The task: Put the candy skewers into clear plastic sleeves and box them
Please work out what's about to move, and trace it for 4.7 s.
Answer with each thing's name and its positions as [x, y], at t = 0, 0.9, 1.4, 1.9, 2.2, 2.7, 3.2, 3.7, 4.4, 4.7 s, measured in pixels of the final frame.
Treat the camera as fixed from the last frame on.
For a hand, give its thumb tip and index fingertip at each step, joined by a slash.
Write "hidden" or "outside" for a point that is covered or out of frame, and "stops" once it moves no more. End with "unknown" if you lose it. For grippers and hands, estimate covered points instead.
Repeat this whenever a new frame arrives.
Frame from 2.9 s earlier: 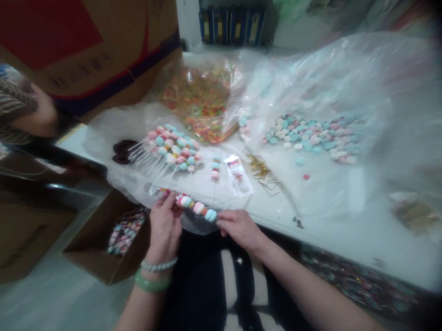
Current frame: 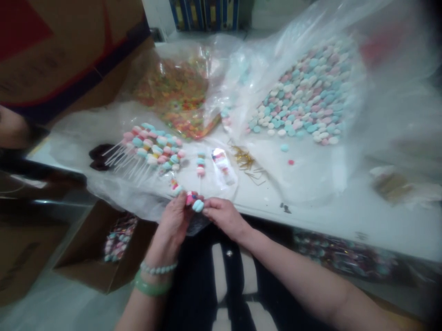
pastel candy skewer: [192, 201] [190, 205] [195, 200] [189, 200] [189, 202] [194, 200] [188, 200] [188, 194] [181, 187] [173, 198]
clear printed plastic sleeve: [182, 193] [182, 198] [185, 194] [182, 198] [182, 199] [186, 195] [181, 195] [183, 190] [180, 186] [170, 197]
left hand: [186, 187]/[193, 195] [178, 190]/[188, 190] [202, 194]/[202, 196] [170, 186]/[177, 187] [169, 187]/[178, 189] [181, 187]/[191, 190] [180, 185]/[186, 190] [188, 188]/[194, 191] [210, 202]/[206, 194] [163, 183]/[171, 181]
right hand: [203, 212]/[206, 214] [201, 213]/[202, 220] [206, 208]/[202, 212] [206, 210]/[204, 214] [205, 210]/[203, 215] [205, 208]/[204, 214] [203, 212]/[206, 216] [204, 210]/[207, 212] [209, 203]/[209, 210] [205, 212]/[206, 217]

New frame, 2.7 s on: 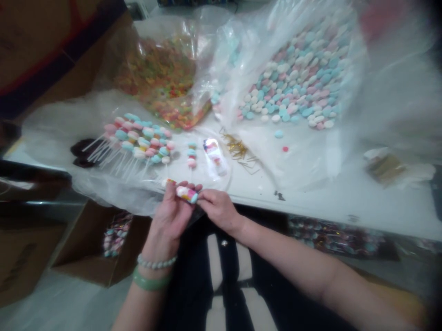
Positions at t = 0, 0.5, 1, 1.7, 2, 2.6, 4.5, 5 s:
pastel candy skewer: [185, 193] [179, 194] [179, 188] [171, 181] [162, 193] [170, 184] [146, 193] [187, 185]
clear printed plastic sleeve: [177, 189] [171, 189] [173, 184] [169, 180] [159, 192] [171, 185] [148, 195] [187, 186]
left hand: [171, 181]/[182, 183] [170, 179]/[176, 183] [178, 182]/[185, 184] [201, 195]/[198, 186] [149, 177]/[160, 176] [195, 190]/[189, 194] [193, 199]/[198, 192] [200, 203]/[203, 218]

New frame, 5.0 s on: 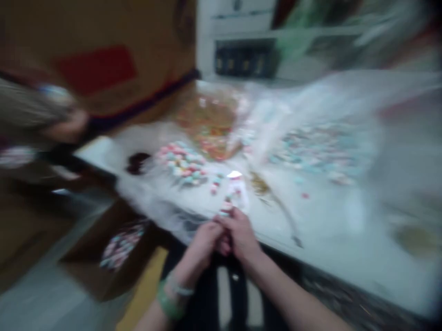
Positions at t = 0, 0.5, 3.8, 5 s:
pastel candy skewer: [227, 206] [234, 196] [96, 256] hidden
clear printed plastic sleeve: [227, 207] [233, 197] [97, 256] hidden
gold twist tie: hidden [277, 200] [112, 256] hidden
left hand: [231, 225]/[229, 241] [231, 210]/[226, 219] [171, 203]/[172, 205] [214, 205]/[214, 207]
right hand: [217, 219]/[218, 216] [276, 210]/[271, 210] [208, 206]/[206, 207] [217, 202]/[212, 204]

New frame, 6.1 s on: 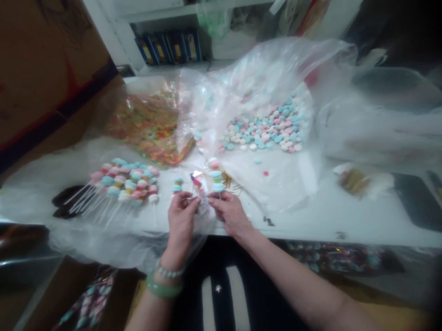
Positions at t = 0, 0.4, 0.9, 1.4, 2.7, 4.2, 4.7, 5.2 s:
pastel candy skewer: [216, 177] [209, 186] [199, 194] [185, 206] [248, 170] [195, 189] [201, 196] [200, 190]
clear printed plastic sleeve: hidden hidden hidden hidden [207, 189] hidden [193, 214] [195, 217]
stack of clear printed sleeves: [200, 189] [197, 195] [198, 202] [197, 189] [227, 193] [210, 197] stops
left hand: [199, 198]/[192, 196] [212, 213]/[199, 202] [203, 229]/[201, 237] [203, 230]/[196, 236] [193, 178]/[200, 180] unknown
right hand: [208, 200]/[211, 198] [205, 208]/[207, 205] [203, 213]/[200, 213] [201, 214]/[207, 219] [240, 185]/[245, 189] [189, 212]/[200, 209] [204, 212]/[208, 219] [199, 217]/[202, 208]

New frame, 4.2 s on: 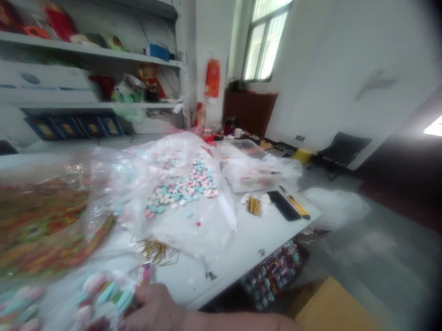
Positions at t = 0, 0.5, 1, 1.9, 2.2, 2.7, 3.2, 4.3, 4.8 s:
pastel candy skewer: [110, 294] [121, 300] [118, 292] [130, 280] [120, 296] outside outside outside outside
clear printed plastic sleeve: hidden outside outside [120, 328] outside outside hidden outside outside
right hand: outside/[120, 324] [127, 325]/outside outside/[122, 320] [124, 319]/[130, 318] [137, 313]/[141, 327] outside outside outside outside

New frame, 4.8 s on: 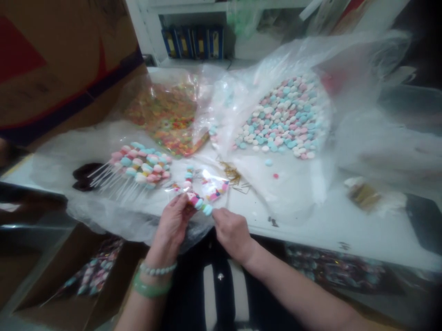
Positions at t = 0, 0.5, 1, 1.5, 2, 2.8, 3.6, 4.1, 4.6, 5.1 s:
left hand: [189, 194]/[188, 197] [182, 193]/[184, 193] [183, 194]/[186, 189] [185, 190]/[188, 193] [178, 193]/[186, 191] [180, 192]/[188, 190] [184, 190]/[189, 194] [186, 190]/[190, 194] [177, 186]/[185, 189] [179, 187]/[189, 188]
right hand: [216, 220]/[213, 227] [210, 220]/[208, 224] [208, 220]/[209, 222] [212, 219]/[208, 224] [212, 222]/[212, 225] [207, 228]/[209, 231] [209, 220]/[211, 223] [206, 219]/[209, 219] [208, 223]/[208, 227] [214, 217]/[211, 223]

